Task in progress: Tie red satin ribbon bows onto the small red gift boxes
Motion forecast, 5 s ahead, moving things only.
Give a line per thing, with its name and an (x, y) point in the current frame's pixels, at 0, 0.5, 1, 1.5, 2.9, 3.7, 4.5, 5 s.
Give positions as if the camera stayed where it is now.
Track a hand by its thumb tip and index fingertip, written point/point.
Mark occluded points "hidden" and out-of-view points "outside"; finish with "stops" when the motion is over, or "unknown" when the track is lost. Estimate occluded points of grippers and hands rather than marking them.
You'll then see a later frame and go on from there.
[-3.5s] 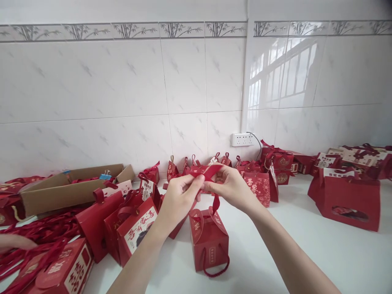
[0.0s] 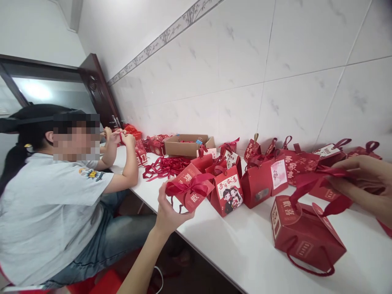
red satin ribbon: hidden hidden (329, 179) (328, 168) (312, 177) (303, 205) (306, 207) (305, 212)
small red gift box with tied bow: (190, 188) (200, 188) (191, 188) (184, 188) stops
left hand: (190, 206)/(164, 184) (205, 208)/(173, 185) unknown

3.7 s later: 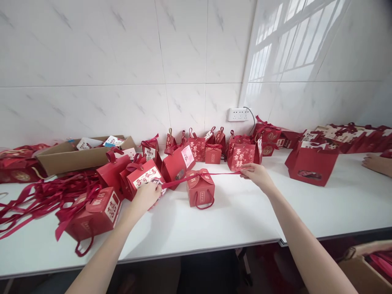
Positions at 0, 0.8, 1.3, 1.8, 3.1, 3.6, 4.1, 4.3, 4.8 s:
left hand: (162, 188)/(160, 198) (192, 182)/(187, 190) (190, 181)/(188, 189) (186, 183)/(181, 192) (187, 183)/(182, 187) (188, 176)/(184, 182) (203, 161)/(203, 164) (200, 162)/(198, 164) (195, 174)/(196, 174)
right hand: (240, 170)/(241, 169) (208, 171)/(208, 181) (213, 177)/(217, 182) (216, 176)/(220, 181) (197, 171)/(195, 176) (198, 174)/(199, 170) (199, 175)/(198, 178) (198, 174)/(197, 177) (199, 172)/(198, 174)

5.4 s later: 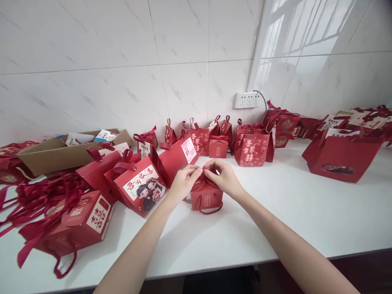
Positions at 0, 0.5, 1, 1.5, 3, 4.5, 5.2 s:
left hand: (201, 169)/(206, 176) (200, 170)/(205, 175) (200, 172)/(207, 172) (200, 171)/(205, 181) (199, 176)/(195, 181) (198, 186)/(196, 189) (198, 183)/(189, 187)
right hand: (205, 170)/(204, 170) (204, 170)/(206, 171) (206, 175)/(205, 176) (207, 174)/(206, 177) (218, 179)/(218, 181) (193, 162)/(197, 165) (206, 175)/(216, 183)

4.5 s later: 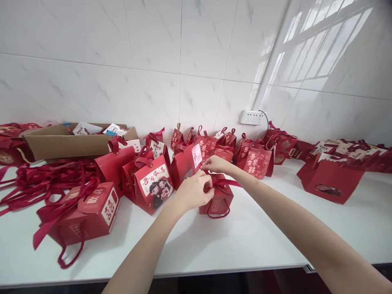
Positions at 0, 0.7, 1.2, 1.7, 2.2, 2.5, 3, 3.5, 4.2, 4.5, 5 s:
red satin ribbon: (219, 181) (214, 182) (215, 185) (221, 185) (221, 188) (220, 187) (219, 184) (216, 184) (218, 187) (218, 189) (219, 192)
small red gift box with tied bow: (85, 212) (85, 212) (85, 212) (85, 212) (93, 224) (132, 260) (110, 217) stops
left hand: (211, 189)/(208, 191) (212, 185)/(202, 189) (209, 188)/(198, 190) (122, 229)/(93, 232) (113, 228)/(22, 246) (161, 266)/outside (173, 218)/(173, 206) (210, 180)/(201, 187) (209, 184)/(200, 193) stops
right hand: (203, 167)/(207, 169) (221, 179)/(227, 188) (227, 183)/(227, 190) (231, 189)/(228, 191) (230, 192)/(229, 193) (228, 192)/(228, 195) (229, 186)/(227, 193) (226, 178)/(229, 188) (231, 183)/(237, 189) (232, 185)/(235, 190) (232, 189)/(239, 193)

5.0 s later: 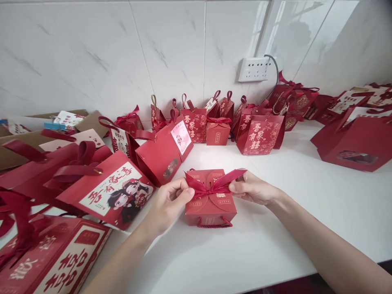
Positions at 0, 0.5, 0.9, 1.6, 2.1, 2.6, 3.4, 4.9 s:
small red gift box with cord handles: (210, 199) (207, 200) (194, 211) (194, 211) (199, 213) stops
red satin ribbon: (210, 189) (208, 180) (188, 186) (200, 186) (206, 197) (207, 197) (209, 197) (194, 192)
left hand: (193, 187)/(181, 200) (196, 200)/(184, 173) (167, 170)/(172, 167) (188, 200)/(197, 192) (198, 200)/(204, 192) (194, 192)/(202, 191) (198, 190)/(200, 191) (171, 201)/(168, 224)
right hand: (227, 187)/(237, 187) (238, 192)/(229, 180) (260, 247)/(253, 250) (220, 183)/(222, 179) (245, 203)/(244, 228) (220, 227)/(236, 241) (232, 226)/(238, 242) (202, 177)/(213, 185)

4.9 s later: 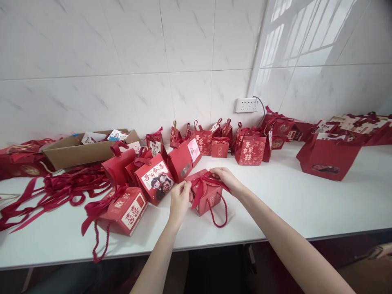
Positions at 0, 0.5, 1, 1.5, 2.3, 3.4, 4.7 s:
small red gift box with cord handles: (205, 194) (206, 191) (234, 207) (353, 268) outside hidden hidden
red satin ribbon: (203, 180) (202, 179) (233, 205) (355, 269) hidden hidden hidden
left hand: (190, 182)/(188, 194) (191, 190)/(187, 188) (212, 221)/(214, 230) (316, 232)/(304, 225) unknown
right hand: (208, 169)/(215, 176) (215, 203)/(207, 168) (240, 226)/(251, 182) outside unknown

